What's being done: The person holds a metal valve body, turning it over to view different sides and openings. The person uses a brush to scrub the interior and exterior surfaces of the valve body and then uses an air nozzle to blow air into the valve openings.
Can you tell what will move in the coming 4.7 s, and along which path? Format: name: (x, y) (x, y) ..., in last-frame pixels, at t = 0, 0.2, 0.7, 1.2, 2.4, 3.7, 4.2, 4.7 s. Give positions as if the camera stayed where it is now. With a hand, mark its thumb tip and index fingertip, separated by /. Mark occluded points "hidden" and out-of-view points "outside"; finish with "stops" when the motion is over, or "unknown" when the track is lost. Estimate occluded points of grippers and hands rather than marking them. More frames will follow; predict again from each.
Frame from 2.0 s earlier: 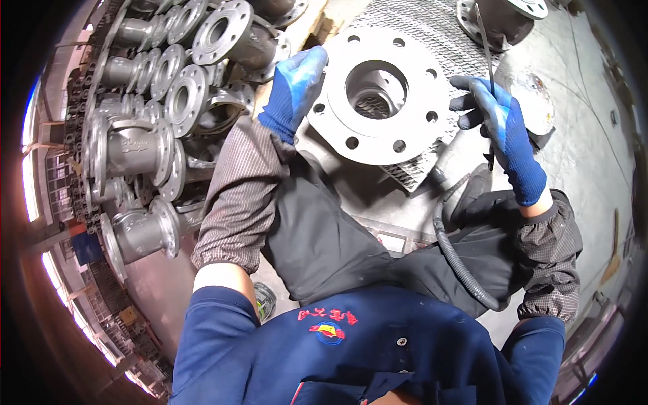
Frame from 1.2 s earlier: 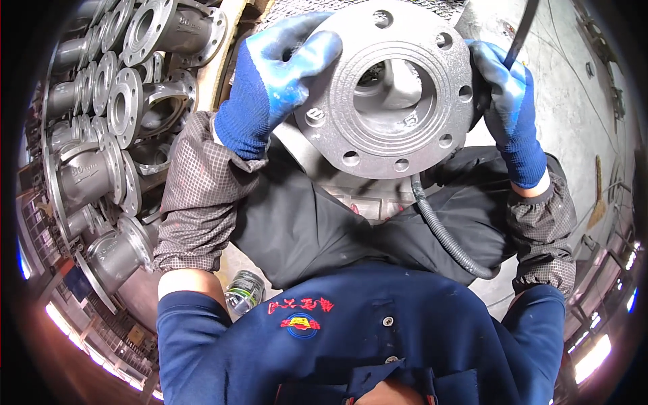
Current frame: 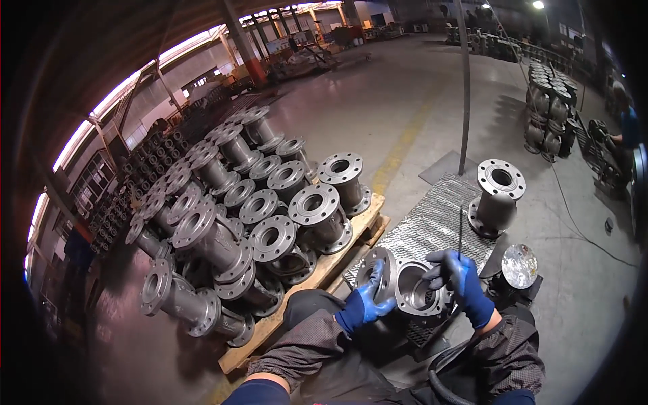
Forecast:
grey flanged metal valve body: (410, 287) (414, 286) (426, 273) (416, 280) (393, 273) (396, 270) (397, 267) (400, 264)
thin flat metal scraping tool: (461, 241) (483, 249) (485, 308) (465, 289) (456, 271) (452, 272) stops
left hand: (393, 301)/(379, 261) (398, 295)/(386, 256) (412, 253)/(399, 229) (394, 253)/(393, 239) (356, 248)/(368, 246) (373, 261)/(378, 251) (372, 255)/(380, 245) (379, 249)/(386, 236)
right hand: (449, 251)/(432, 258) (473, 252)/(456, 260) (486, 272)/(474, 281) (457, 292)/(447, 301) (442, 277)/(437, 276) (441, 282)/(438, 281) (444, 273)/(436, 279) (440, 281)/(432, 289)

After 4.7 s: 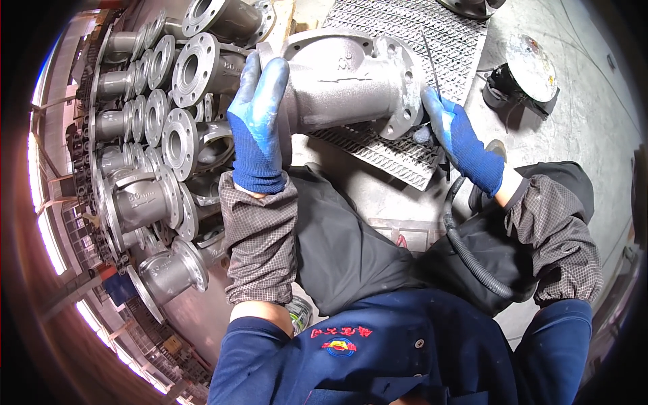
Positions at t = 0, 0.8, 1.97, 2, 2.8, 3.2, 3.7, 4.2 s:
grey flanged metal valve body: (342, 89) (350, 100) stops
thin flat metal scraping tool: (435, 77) (430, 111) (409, 118) (409, 118) (402, 119) (408, 114) (402, 119) (404, 117)
left hand: (287, 87)/(288, 61) (337, 147)/(263, 100) (332, 150)/(268, 99) (333, 150)/(268, 99) (334, 150)/(272, 98) (338, 150)/(274, 98) (338, 150)/(275, 96) (333, 149)/(269, 100)
right hand: (422, 94)/(413, 104) (439, 149)/(430, 124) (428, 149)/(422, 124) (428, 149)/(422, 123) (431, 159)/(414, 129) (436, 150)/(423, 122) (429, 153)/(418, 127) (429, 157)/(417, 127)

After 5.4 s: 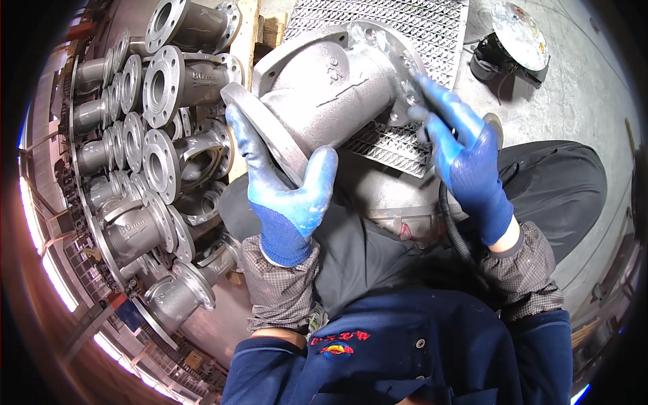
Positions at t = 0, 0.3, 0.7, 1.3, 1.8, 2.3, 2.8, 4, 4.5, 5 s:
grey flanged metal valve body: (326, 97) (317, 95) (320, 95) (319, 93) (319, 90) (322, 82) (327, 89) (328, 120) (325, 124) (323, 125)
thin flat metal scraping tool: (407, 69) (350, 32) (370, 48) (393, 65) (405, 29) (386, 13) (436, 54) (464, 88) (453, 120) (437, 160)
left hand: (314, 150)/(237, 108) (310, 147)/(237, 103) (306, 149)/(229, 107) (294, 149)/(226, 110) (276, 142)/(224, 103) (264, 113)/(228, 70) (256, 111)/(245, 78) (285, 143)/(242, 88) (277, 150)/(236, 89) (270, 153)/(234, 97)
right hand: (431, 120)/(419, 86) (370, 67)/(383, 16) (380, 103)/(361, 71) (386, 115)/(361, 88) (376, 63)/(405, 13) (393, 32)/outside (425, 60)/(403, 72) (360, 79)/(379, 25) (351, 69)/(370, 35) (365, 90)/(344, 91)

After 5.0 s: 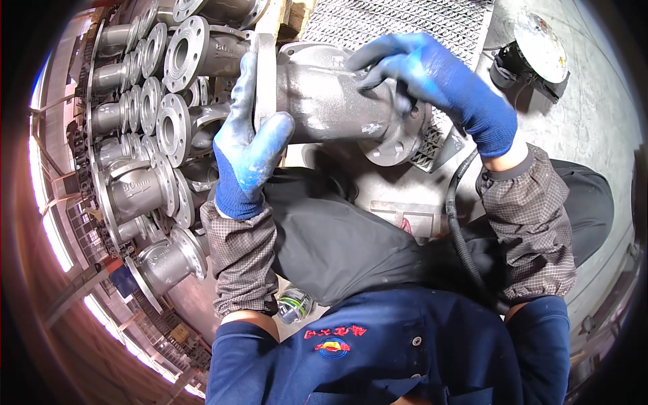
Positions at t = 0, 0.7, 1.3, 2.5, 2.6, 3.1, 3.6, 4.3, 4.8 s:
grey flanged metal valve body: (336, 99) (334, 87) (344, 112) (326, 97) (331, 98) (349, 80) (368, 102) (343, 125) (368, 78)
thin flat metal scraping tool: (446, 150) (447, 88) (462, 90) (501, 30) (518, 26) (496, 22) (456, 25) (414, 15) (455, 21)
left hand: (281, 118)/(254, 63) (266, 83)/(263, 49) (300, 100)/(264, 57) (272, 82)/(270, 51) (296, 79)/(263, 31) (400, 103)/(387, 26) (265, 86)/(257, 68) (280, 110)/(264, 81) (342, 36)/(357, 10)
right hand: (382, 72)/(361, 72) (425, 98)/(412, 92) (438, 108)/(423, 101) (484, 30)/(458, 30) (511, 41)/(478, 20) (479, 18)/(457, 38) (431, 52)/(425, 45) (383, 38)/(382, 39) (425, 36)/(414, 18)

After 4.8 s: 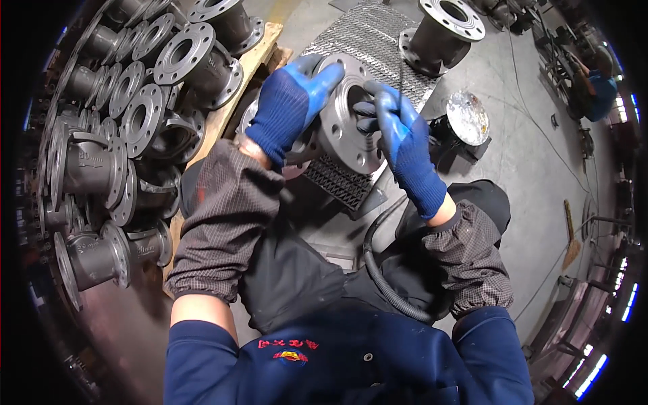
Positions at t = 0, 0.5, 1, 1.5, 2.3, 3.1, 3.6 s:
grey flanged metal valve body: (329, 122) (340, 110) (339, 117) (329, 126) (350, 128) (339, 119) (348, 117)
thin flat metal scraping tool: (401, 91) (425, 94) (428, 115) (421, 115) (438, 115) (393, 205) (447, 155)
ribbed air hose with nozzle: (371, 265) (371, 265) (371, 265) (371, 265) (371, 265) (377, 265) (468, 217)
left hand: (321, 87)/(339, 71) (270, 71)/(282, 75) (276, 85)/(290, 90) (266, 89)/(282, 92) (305, 109)/(298, 93) (278, 95)/(294, 93) (292, 87)/(290, 84)
right hand: (378, 99)/(373, 86) (409, 101)/(394, 105) (407, 125)/(400, 118) (391, 132)/(394, 114) (416, 124)/(407, 113) (380, 208)/(380, 211) (416, 152)/(407, 141)

